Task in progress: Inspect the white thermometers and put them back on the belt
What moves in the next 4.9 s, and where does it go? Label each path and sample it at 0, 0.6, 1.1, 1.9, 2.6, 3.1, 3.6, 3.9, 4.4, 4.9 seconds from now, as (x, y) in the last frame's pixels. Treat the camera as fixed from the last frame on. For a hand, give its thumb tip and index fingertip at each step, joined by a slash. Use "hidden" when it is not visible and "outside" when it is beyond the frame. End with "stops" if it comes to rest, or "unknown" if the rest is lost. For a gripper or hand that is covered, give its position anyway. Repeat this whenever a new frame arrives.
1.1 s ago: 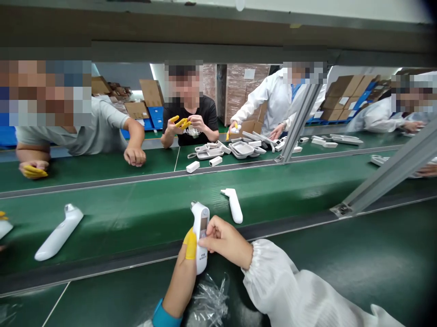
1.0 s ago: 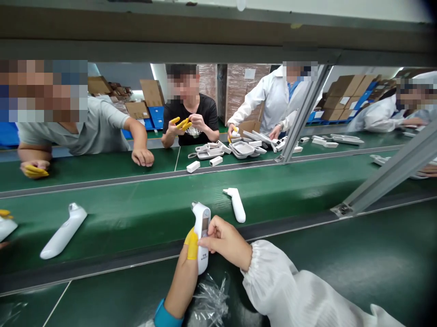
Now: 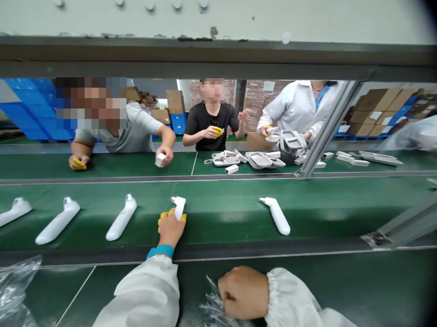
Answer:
white ear thermometer: (179, 209) (346, 208) stops
white ear thermometer: (122, 218) (183, 226) (215, 247) (213, 245) (176, 220) stops
white ear thermometer: (59, 222) (59, 222) (59, 222) (59, 222) (129, 218) (194, 241) (210, 248) (215, 245) (226, 242) (219, 241)
left hand: (183, 213)/(175, 208) (177, 221)/(183, 222) (211, 247)/(211, 234) (208, 247)/(207, 232) (161, 210)/(145, 209) (201, 232)/(208, 227) (214, 244)/(218, 234) (215, 237)/(222, 244) (214, 246)/(214, 236) (209, 244)/(209, 233)
right hand: (227, 306)/(227, 308) (209, 255)/(204, 258) (209, 250)/(222, 247) (219, 250)/(219, 254) (220, 305)/(226, 306) (215, 245)/(216, 247) (216, 247)/(227, 249) (216, 245)/(224, 247) (217, 247)/(224, 244) (218, 245)/(221, 246)

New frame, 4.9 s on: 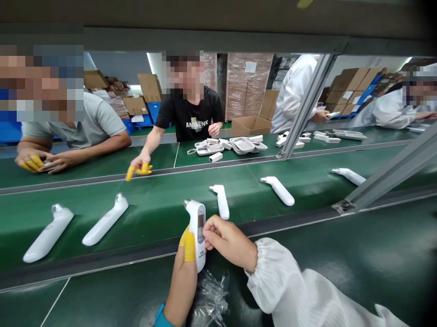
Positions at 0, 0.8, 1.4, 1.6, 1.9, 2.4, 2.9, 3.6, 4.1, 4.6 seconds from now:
white ear thermometer: (197, 234) (189, 210) stops
white ear thermometer: (106, 220) (127, 217) (196, 240) (201, 240) (202, 240) (200, 239) (200, 239) (186, 217) (213, 201) (213, 201)
white ear thermometer: (48, 234) (48, 234) (48, 234) (48, 234) (48, 234) (48, 234) (48, 234) (48, 234) (182, 197) (172, 231)
left hand: (195, 236)/(195, 225) (156, 208)/(143, 204) (192, 231)/(202, 226) (196, 235)/(200, 224) (198, 239)/(197, 224) (193, 236)/(194, 227) (196, 236)/(195, 225) (185, 212)/(182, 204) (198, 200)/(182, 192) (171, 221)/(183, 228)
right hand: (203, 236)/(206, 237) (210, 287)/(215, 287) (199, 237)/(205, 235) (198, 241)/(209, 235) (198, 242)/(211, 235) (200, 237)/(208, 235) (210, 236)/(212, 241) (225, 241)/(222, 244) (213, 297)/(214, 294) (205, 260)/(207, 261)

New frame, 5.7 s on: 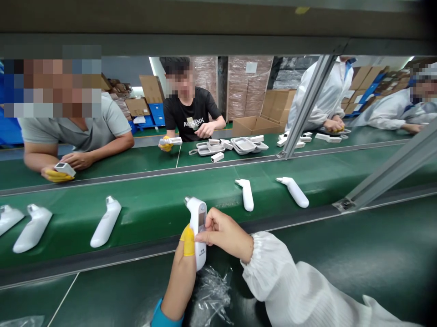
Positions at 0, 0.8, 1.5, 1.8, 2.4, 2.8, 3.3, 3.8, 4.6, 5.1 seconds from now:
white ear thermometer: (198, 233) (160, 207) (195, 204) (217, 201) stops
white ear thermometer: (106, 222) (106, 222) (167, 223) (196, 233) (199, 230) (189, 229) (173, 203) (223, 199) stops
white ear thermometer: (33, 228) (33, 228) (33, 228) (33, 228) (33, 228) (33, 228) (33, 228) (161, 209) (198, 227) (193, 227)
left hand: (195, 232)/(196, 224) (174, 209)/(169, 205) (172, 218)/(178, 211) (194, 228)/(199, 218) (194, 233)/(194, 218) (192, 231)/(191, 218) (183, 208)/(175, 203) (165, 210)/(167, 205) (194, 235)/(194, 220) (192, 233)/(190, 219)
right hand: (194, 240)/(208, 229) (219, 262)/(218, 264) (198, 235)/(196, 235) (196, 234)/(206, 230) (195, 237)/(209, 230) (203, 232)/(204, 236) (213, 289)/(213, 286) (201, 236)/(198, 238) (197, 235)/(207, 228) (202, 229)/(203, 232)

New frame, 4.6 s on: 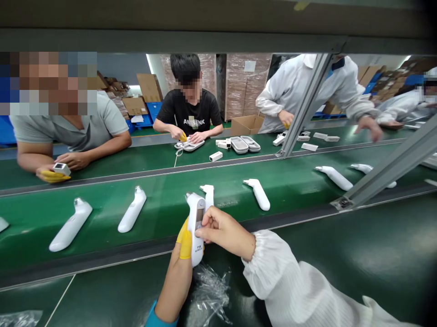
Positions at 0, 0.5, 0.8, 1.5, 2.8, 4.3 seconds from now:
white ear thermometer: (196, 227) (191, 227) (173, 201) (202, 202) stops
white ear thermometer: (132, 210) (132, 210) (132, 210) (170, 206) (190, 230) (171, 196)
white ear thermometer: (70, 225) (70, 225) (70, 225) (70, 225) (70, 225) (197, 197)
left hand: (192, 235)/(192, 219) (191, 233)/(188, 219) (179, 204)/(176, 197) (174, 203)/(176, 200) (184, 226)/(186, 219) (207, 196)/(190, 190)
right hand: (195, 235)/(205, 228) (200, 229)/(201, 232) (217, 251)/(217, 251) (202, 255)/(206, 255) (196, 230)/(199, 230) (220, 295)/(217, 293)

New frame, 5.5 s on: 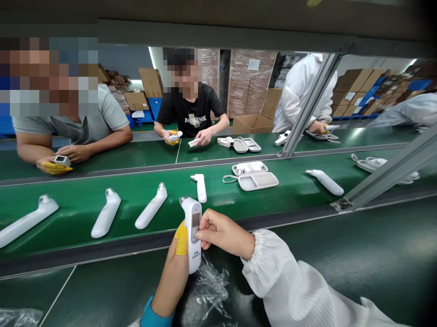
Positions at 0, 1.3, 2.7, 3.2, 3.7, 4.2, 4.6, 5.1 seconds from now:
white ear thermometer: (193, 233) (262, 194) stops
white ear thermometer: (152, 206) (192, 190) (199, 231) (162, 208) (267, 190) stops
white ear thermometer: (106, 213) (106, 213) (106, 213) (106, 213) (212, 197) (199, 231) stops
left hand: (187, 227)/(191, 219) (203, 195)/(192, 186) (191, 228)/(192, 218) (166, 207)/(164, 200) (222, 197)/(208, 191) (190, 223)/(196, 218) (197, 228)/(198, 217) (194, 230)/(195, 219)
right hand: (190, 239)/(203, 230) (215, 286)/(214, 281) (198, 234)/(209, 228) (219, 246)/(216, 246) (206, 285)/(212, 279) (198, 228)/(203, 227) (196, 237)/(209, 228) (196, 236)/(210, 227)

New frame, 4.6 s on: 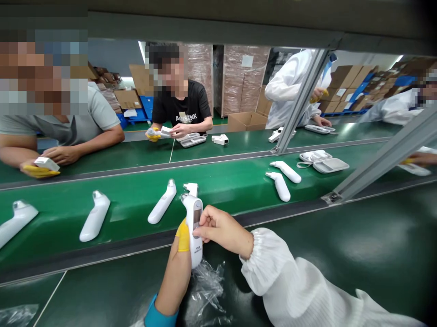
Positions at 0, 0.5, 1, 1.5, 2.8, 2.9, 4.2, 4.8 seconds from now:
white ear thermometer: (195, 230) (193, 230) (183, 220) (207, 191) stops
white ear thermometer: (163, 202) (163, 202) (163, 202) (202, 194) hidden hidden (178, 199) (178, 199)
white ear thermometer: (95, 216) (95, 216) (95, 216) (95, 216) (95, 216) (95, 216) hidden (189, 228)
left hand: (191, 227)/(192, 217) (188, 230)/(190, 218) (172, 220)/(172, 208) (201, 192)/(188, 184) unknown
right hand: (190, 236)/(203, 226) (190, 235)/(204, 226) (211, 224)/(209, 228) (205, 291)/(205, 284) (190, 235)/(206, 223) (191, 233)/(206, 223) (208, 287)/(207, 282) (189, 234)/(199, 227)

